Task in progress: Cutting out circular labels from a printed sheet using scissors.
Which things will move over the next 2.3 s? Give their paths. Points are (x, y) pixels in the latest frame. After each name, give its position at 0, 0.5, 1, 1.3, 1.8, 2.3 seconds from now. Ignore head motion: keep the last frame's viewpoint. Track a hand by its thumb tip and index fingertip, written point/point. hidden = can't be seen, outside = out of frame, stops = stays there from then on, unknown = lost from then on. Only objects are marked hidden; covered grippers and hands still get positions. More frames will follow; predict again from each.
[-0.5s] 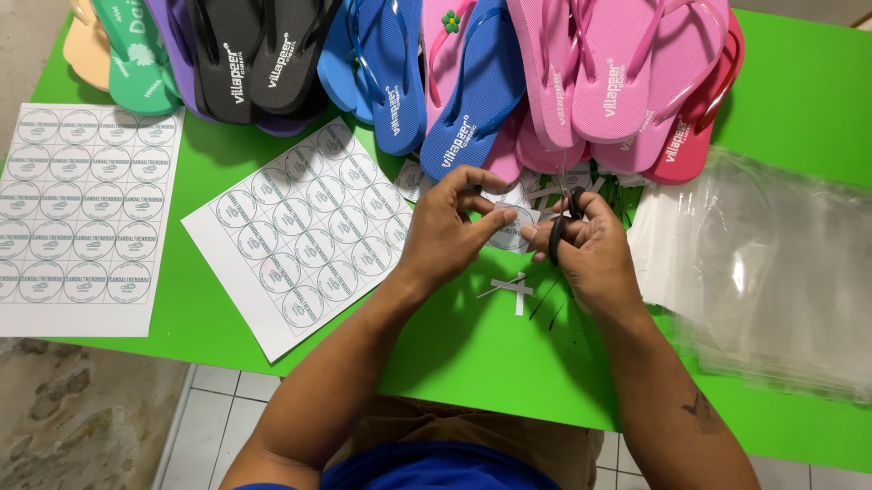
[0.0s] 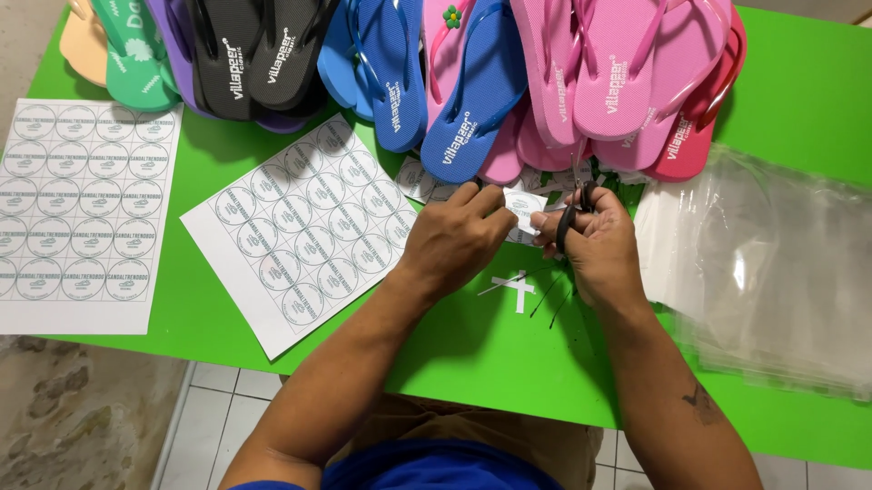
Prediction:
black-handled scissors: (574, 204) (598, 194) (609, 191) (572, 207) (553, 206) (550, 208)
left hand: (502, 220)/(497, 224) (492, 210)/(500, 210) (512, 211)/(498, 204) (569, 256)/(538, 211) (517, 205)/(493, 215) (324, 167)/(295, 167)
right hand: (534, 214)/(568, 202) (552, 196)/(583, 194) (576, 186)/(582, 193) (530, 220)/(550, 214) (515, 220)/(539, 209) (514, 224)/(540, 211)

